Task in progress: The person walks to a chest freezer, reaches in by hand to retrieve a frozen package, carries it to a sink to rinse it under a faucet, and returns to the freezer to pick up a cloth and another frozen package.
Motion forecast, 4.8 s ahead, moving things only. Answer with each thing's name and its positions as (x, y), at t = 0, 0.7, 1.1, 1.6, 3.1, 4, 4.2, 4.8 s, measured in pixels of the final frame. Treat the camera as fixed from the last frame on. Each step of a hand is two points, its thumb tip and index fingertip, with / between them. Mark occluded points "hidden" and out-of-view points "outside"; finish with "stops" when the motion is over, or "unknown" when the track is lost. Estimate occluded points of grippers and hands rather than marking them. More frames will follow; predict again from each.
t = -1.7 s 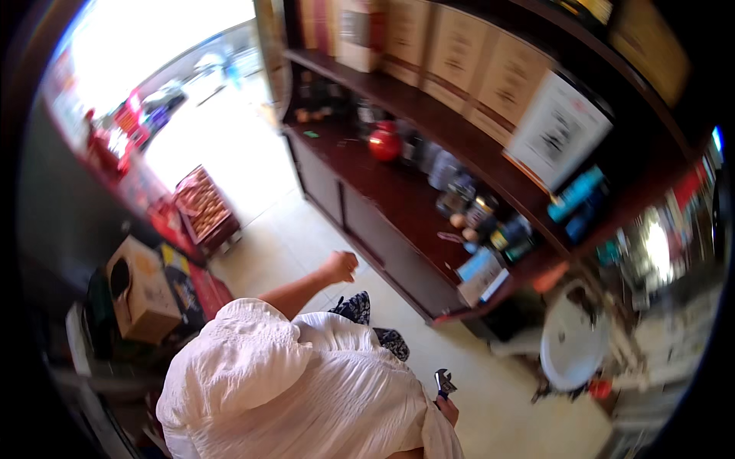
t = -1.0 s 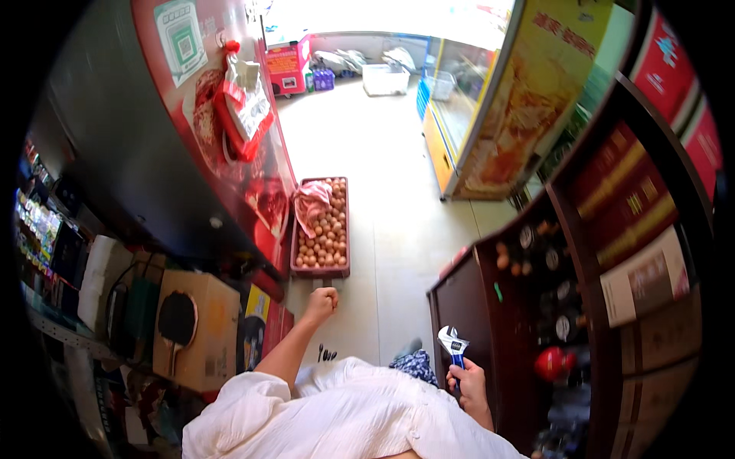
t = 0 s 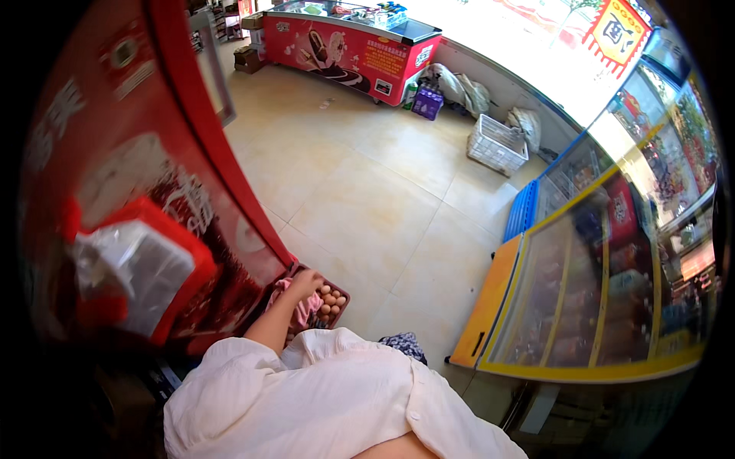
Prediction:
adjustable wrench with blue handle: (437, 331) (475, 198) hidden hidden (429, 27) (429, 34) (421, 34) (423, 35)
left hand: (330, 285)/(327, 283) (324, 236)/(324, 241) (359, 133)/(357, 137) (389, 90)/(385, 92) (375, 43)/(366, 38) stops
right hand: (437, 401)/(442, 400) (477, 208)/(480, 210) (475, 178)/(477, 179) (483, 139)/(483, 141) (434, 25)/(435, 26) (431, 31)/(432, 32) stops

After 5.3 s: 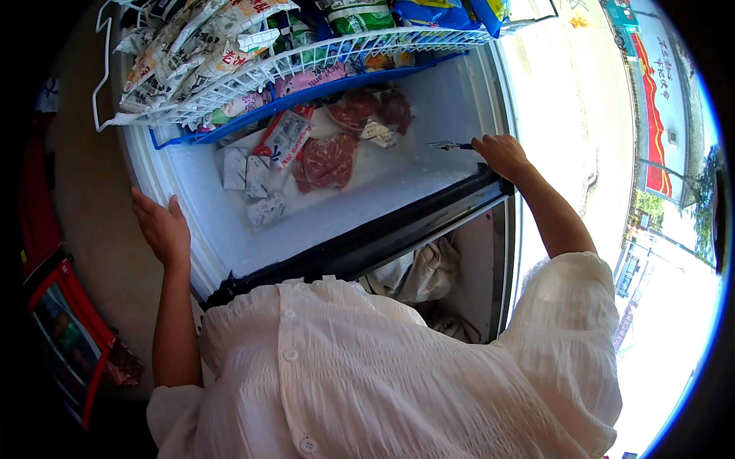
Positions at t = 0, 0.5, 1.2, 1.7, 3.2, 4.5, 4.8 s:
adjustable wrench with blue handle: (458, 146) (442, 131) (449, 116) (463, 125) (463, 108) (467, 162) (474, 165)
right hand: (486, 151)/(482, 146) (475, 135)/(469, 131) (476, 117)/(473, 116) (486, 122)/(485, 123) (489, 114)/(487, 115) (481, 159)/(482, 156) (488, 158)/(489, 157)

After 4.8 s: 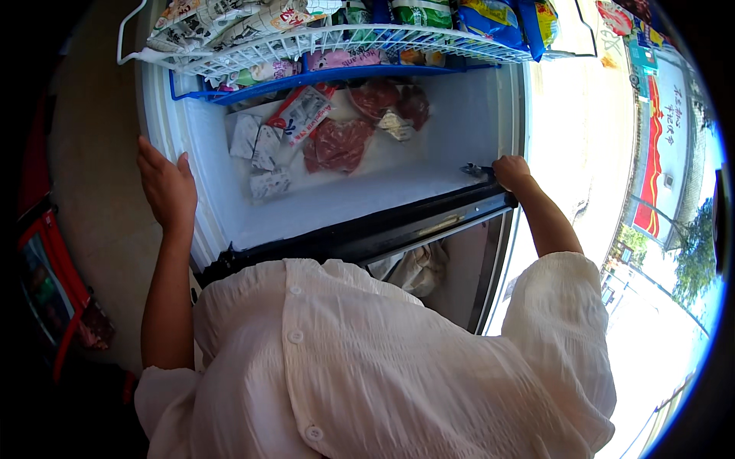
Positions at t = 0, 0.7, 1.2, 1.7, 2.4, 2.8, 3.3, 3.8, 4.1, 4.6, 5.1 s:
adjustable wrench with blue handle: (481, 171) (469, 172) (474, 154) (481, 154) (472, 171) (475, 177) (469, 157) (456, 180) (448, 185) (449, 167) (435, 192)
right hand: (496, 166)/(496, 165) (484, 171)/(488, 172) (491, 170)/(493, 171) (498, 171)/(498, 174) (482, 181)/(489, 185) (481, 183)/(488, 188) (476, 173)/(480, 183) (466, 189)/(473, 194) (461, 189)/(465, 195) (456, 184)/(463, 191) (444, 196)/(451, 205)

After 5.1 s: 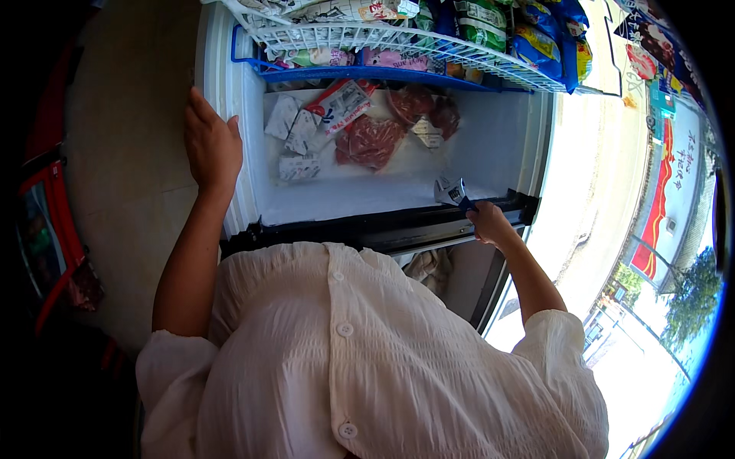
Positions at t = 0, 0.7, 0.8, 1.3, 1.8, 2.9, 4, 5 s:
adjustable wrench with blue handle: (462, 200) (444, 198) (445, 189) (431, 199) (417, 188) (417, 199) (371, 202) (367, 197)
right hand: (470, 205)/(475, 215) (454, 209)/(460, 216) (455, 205)/(460, 214) (445, 211)/(445, 209) (430, 210)/(426, 189) (435, 210)/(429, 194) (393, 211)/(382, 195) (382, 213)/(372, 193)

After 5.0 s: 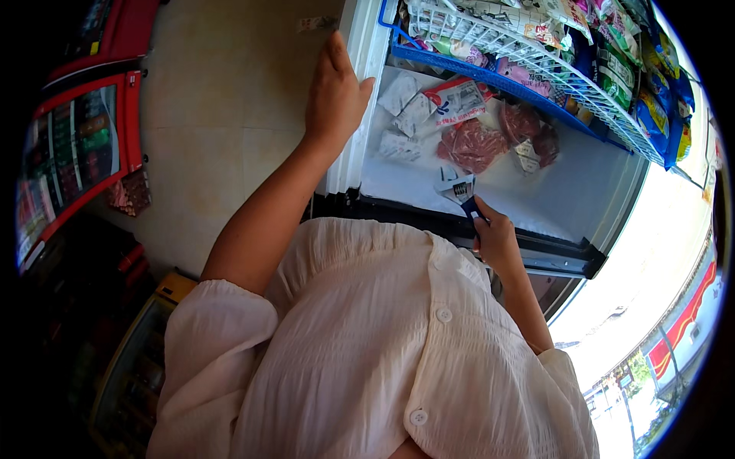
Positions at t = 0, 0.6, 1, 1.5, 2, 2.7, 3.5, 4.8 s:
adjustable wrench with blue handle: (466, 200) (427, 159) (403, 176) (411, 171) (431, 145) (425, 62) (515, 209) (564, 209)
left hand: (370, 76)/(333, 33) (369, 77)/(332, 33) (370, 78)/(334, 34) (368, 78)/(330, 34) (367, 77)/(329, 36) (356, 64)/(334, 36) (362, 60)/(345, 32) unknown
right hand: (476, 220)/(472, 198) (429, 185)/(428, 165) (414, 194)/(402, 176) (424, 189)/(416, 172) (431, 174)/(440, 148) (447, 80)/(438, 81) (524, 241)/(530, 232) (558, 233)/(564, 229)

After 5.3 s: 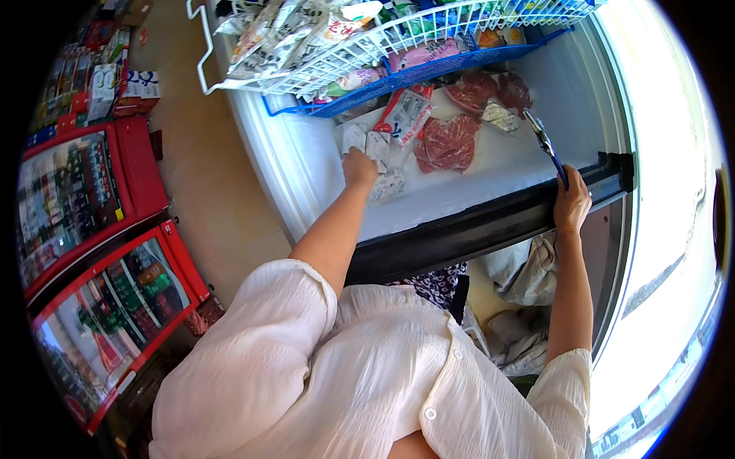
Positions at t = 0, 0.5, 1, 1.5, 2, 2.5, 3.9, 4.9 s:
adjustable wrench with blue handle: (548, 148) (574, 152) (563, 156) (564, 159) (565, 165) (565, 163) (188, 334) (200, 423)
small white patterned frozen packet: (501, 117) (501, 117) (494, 121) (461, 122) (461, 122) (461, 122) hidden hidden
handful of pinkish-white ice chunks: hidden hidden hidden hidden hidden hidden (208, 377) (214, 431)
left hand: (374, 163)/(360, 156) (469, 161)/(473, 154) (499, 127)/(506, 121) (506, 136)/(504, 118) (528, 160)/(535, 145) (502, 170)/(498, 170) (190, 369)/(192, 373) (218, 436)/(212, 432)
right hand: (562, 176)/(566, 168) (573, 181)/(579, 177) (570, 184)/(575, 176) (570, 186)/(576, 179) (569, 189)/(575, 183) (570, 189)/(575, 181) (215, 351)/(207, 338) (204, 424)/(206, 423)

